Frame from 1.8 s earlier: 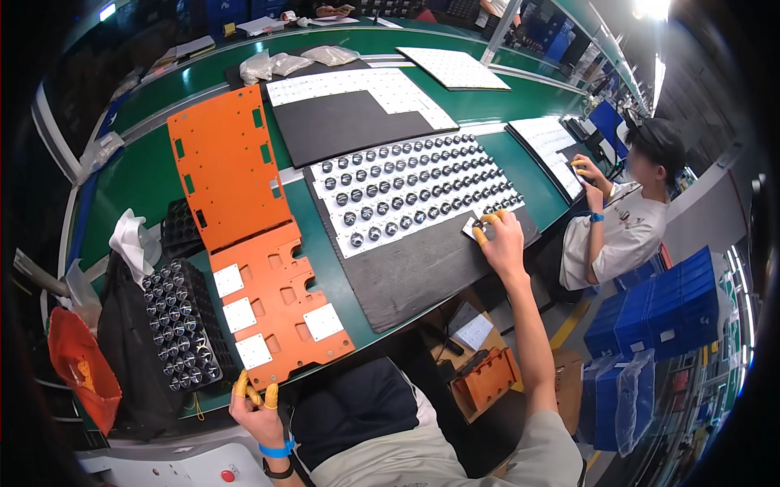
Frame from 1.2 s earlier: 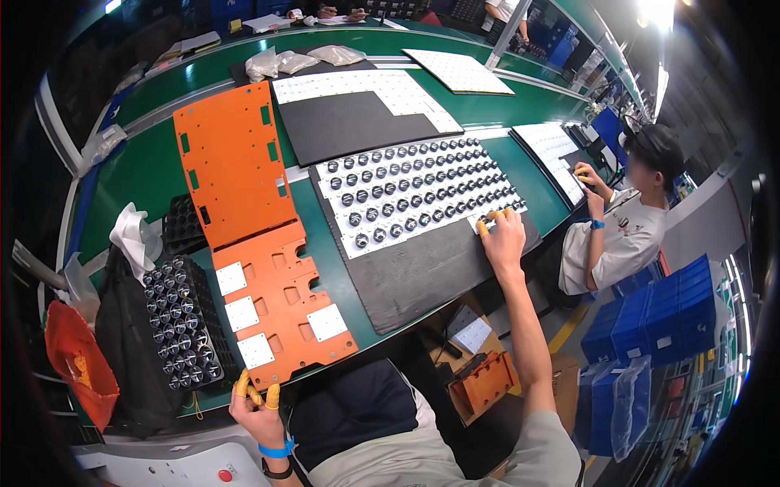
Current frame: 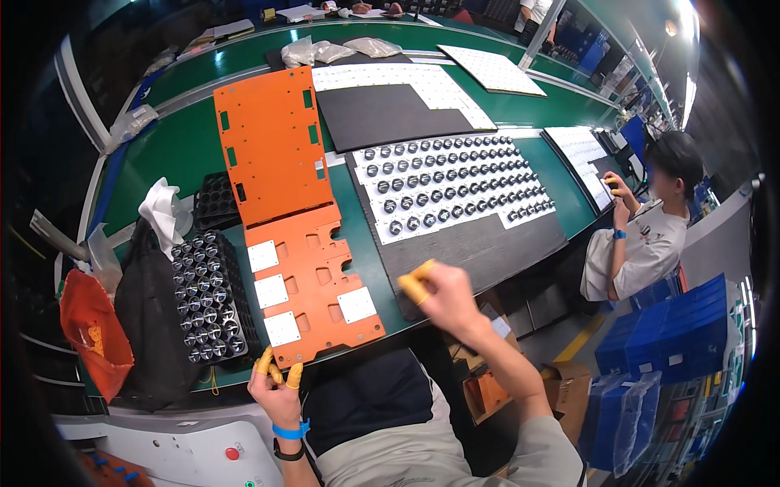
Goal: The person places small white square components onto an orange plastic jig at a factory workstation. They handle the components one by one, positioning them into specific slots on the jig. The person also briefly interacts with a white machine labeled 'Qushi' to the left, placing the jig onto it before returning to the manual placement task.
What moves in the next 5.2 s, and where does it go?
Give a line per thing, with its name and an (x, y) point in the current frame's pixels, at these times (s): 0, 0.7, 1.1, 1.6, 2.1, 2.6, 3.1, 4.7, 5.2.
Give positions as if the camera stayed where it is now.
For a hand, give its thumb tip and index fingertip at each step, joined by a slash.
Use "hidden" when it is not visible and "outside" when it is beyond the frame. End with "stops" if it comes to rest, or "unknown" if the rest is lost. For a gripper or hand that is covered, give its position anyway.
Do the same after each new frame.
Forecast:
white square board with lens: (357, 304) (488, 235) (492, 246) (500, 225) (501, 223) stops
white square board with lens: (271, 291) (271, 291) (271, 291) (271, 291) (271, 291) (271, 291) (272, 292) (474, 241) (491, 226)
white square board with lens: (282, 329) (282, 329) (282, 329) (282, 329) (282, 329) (282, 329) (282, 329) (459, 296) (465, 278)
left hand: (301, 362)/(275, 347) (302, 362)/(275, 346) (297, 362)/(271, 347) (300, 361)/(272, 346) (300, 361)/(273, 346) (296, 363)/(276, 346) (290, 351)/(274, 336) (462, 311)/(452, 318) (468, 291)/(458, 300)
right hand: (402, 283)/(413, 281) (492, 244)/(498, 240) (495, 249)/(507, 238) (500, 228)/(508, 216) (500, 224)/(507, 212) (448, 250)/(454, 238) (271, 296)/(289, 285) (477, 249)/(485, 238) (492, 231)/(500, 222)

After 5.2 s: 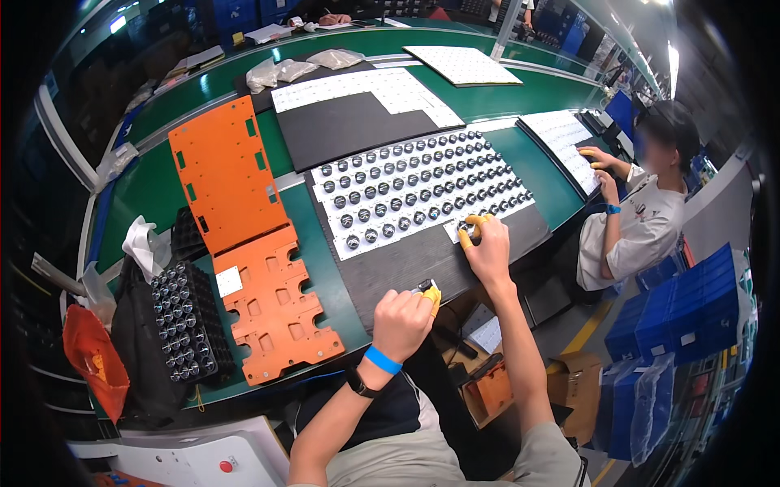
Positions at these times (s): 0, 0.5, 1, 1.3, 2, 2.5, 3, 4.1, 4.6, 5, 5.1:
white square board with lens: (425, 289) (420, 283) (420, 281) (418, 283) (446, 234) stops
white square board with lens: (228, 281) (228, 281) (228, 281) (228, 281) (228, 281) (228, 281) (228, 281) hidden (416, 250) (414, 255) (413, 256)
left hand: (435, 301)/(423, 311) (435, 298)/(426, 303) (437, 299)/(429, 300) (414, 303)/(408, 302) (415, 305)/(406, 309) (416, 306)/(406, 308) stops
right hand: (462, 233)/(470, 222) (463, 232)/(469, 221) (463, 231)/(470, 218) (430, 277)/(440, 265) (449, 238)/(456, 224) (454, 236)/(459, 223) (452, 237)/(457, 222) (236, 279)/(244, 281) (428, 245)/(434, 253) (419, 260)/(433, 250) (419, 259)/(433, 249)

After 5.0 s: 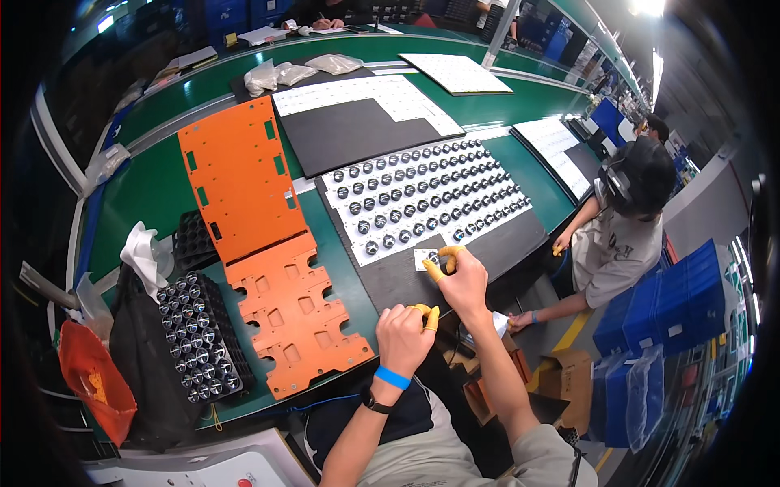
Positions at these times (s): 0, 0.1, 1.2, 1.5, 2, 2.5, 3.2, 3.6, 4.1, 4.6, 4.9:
white square board with lens: (428, 259) (427, 260) (441, 243) stops
bunch of white square boards: hidden hidden hidden hidden (392, 107) (391, 110) (334, 146) (338, 151) (332, 149) (336, 153) (326, 147)
left hand: (435, 313)/(426, 316) (434, 313)/(426, 316) (437, 312)/(427, 317) (440, 319)/(430, 323) (444, 323)/(437, 326) (444, 321)/(437, 325) (442, 328)/(431, 332) (441, 332)/(427, 341) unknown
right hand: (431, 264)/(444, 254) (431, 263)/(444, 253) (446, 237)/(456, 223) (415, 162)/(422, 153) (382, 116)/(396, 100) (386, 116)/(394, 106) (310, 153)/(326, 131) (294, 155)/(304, 150) (296, 143)/(300, 143) (282, 159)/(285, 154) (293, 139)/(294, 138)

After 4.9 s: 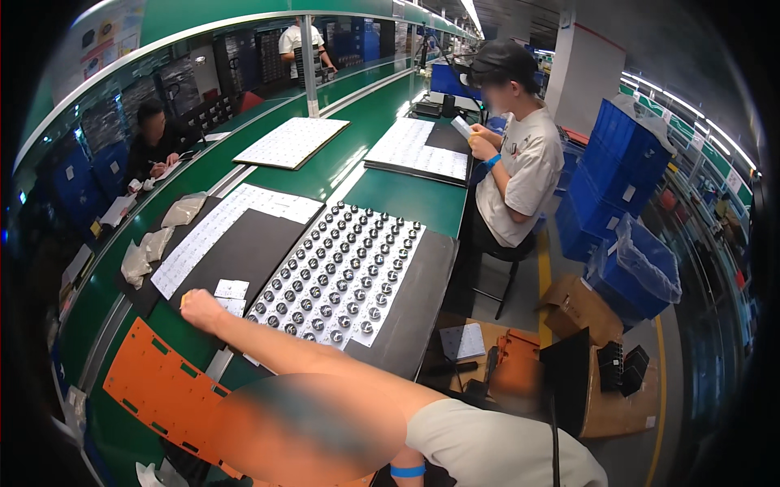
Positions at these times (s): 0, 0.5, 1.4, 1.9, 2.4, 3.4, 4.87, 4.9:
bunch of white square boards: (227, 297) (228, 301) (238, 296) (238, 297) (245, 294) (249, 297) (246, 270) (246, 270)
right hand: (196, 309)/(197, 306) (224, 310)/(224, 296) (228, 285)/(218, 280) (234, 291)/(229, 287) (234, 279)/(222, 272) (249, 289)/(243, 286) (257, 272)/(246, 266) (258, 272)/(246, 265)

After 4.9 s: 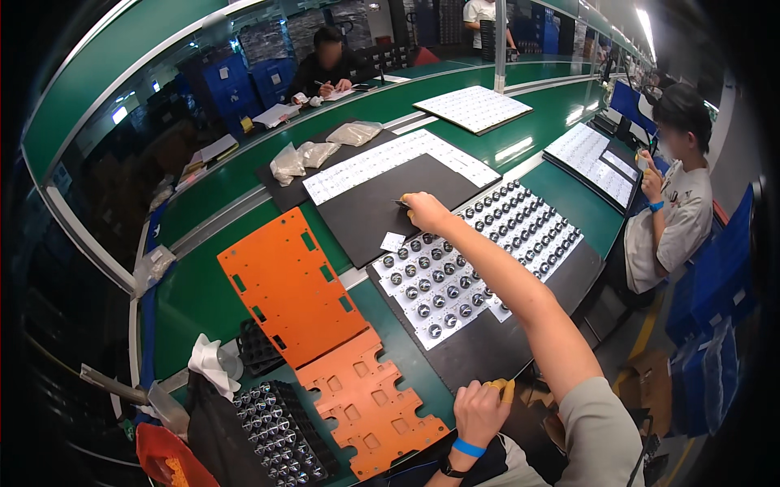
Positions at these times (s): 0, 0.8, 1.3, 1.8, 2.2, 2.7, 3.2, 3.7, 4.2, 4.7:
bunch of white square boards: (402, 206) (382, 228) (382, 233) (381, 224) (392, 208) (396, 196) (384, 398) (384, 400) (374, 409) (382, 411)
left hand: (511, 387)/(502, 388) (510, 387)/(502, 388) (509, 386)/(502, 387) (509, 386)/(502, 385) (510, 386)/(503, 385) (510, 383)/(503, 383) (357, 385)/(400, 348) (350, 377)/(369, 360) (347, 388)/(356, 378) (350, 391)/(368, 379)
right hand: (413, 211)/(404, 201) (392, 241)/(388, 231) (391, 247)/(390, 236) (390, 232)/(389, 226) (394, 216)/(397, 212) (403, 202)/(403, 193) (415, 398)/(385, 390) (385, 361)/(375, 342) (388, 256)/(383, 254) (379, 277)/(370, 270)

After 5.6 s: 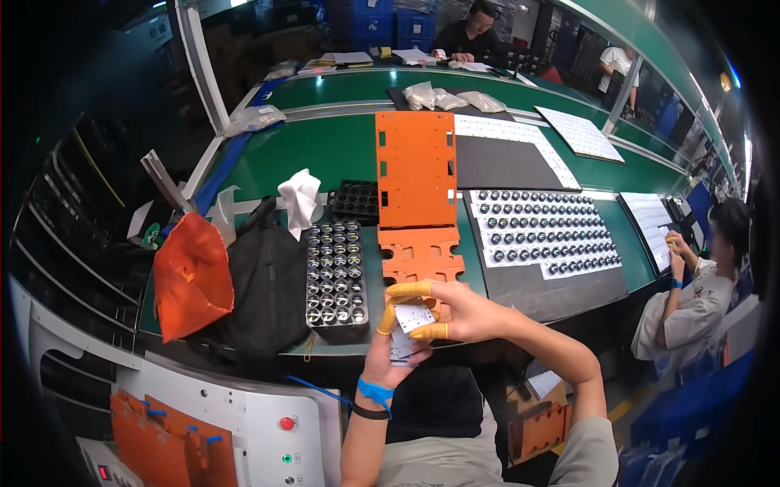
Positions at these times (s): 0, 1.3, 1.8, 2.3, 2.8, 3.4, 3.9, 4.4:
bunch of white square boards: (408, 335) (381, 350) (384, 356) (387, 356) (412, 356) (402, 351) (394, 357) (401, 358)
white square board: (414, 318) (401, 341) (409, 338) (416, 335) (437, 283) (450, 250) stops
left hand: (385, 304)/(417, 302) (393, 353)/(380, 317) (420, 357)/(388, 324) (426, 356)/(392, 322) (395, 331)/(415, 313) (393, 336)/(405, 307) (386, 346)/(396, 320) (384, 332)/(410, 326)
right hand: (414, 335)/(393, 294) (428, 345)/(412, 326) (428, 342)/(415, 323) (421, 347)/(416, 319) (444, 296)/(445, 278) (456, 251)/(466, 259) (366, 269)/(380, 261) (362, 267)/(375, 255)

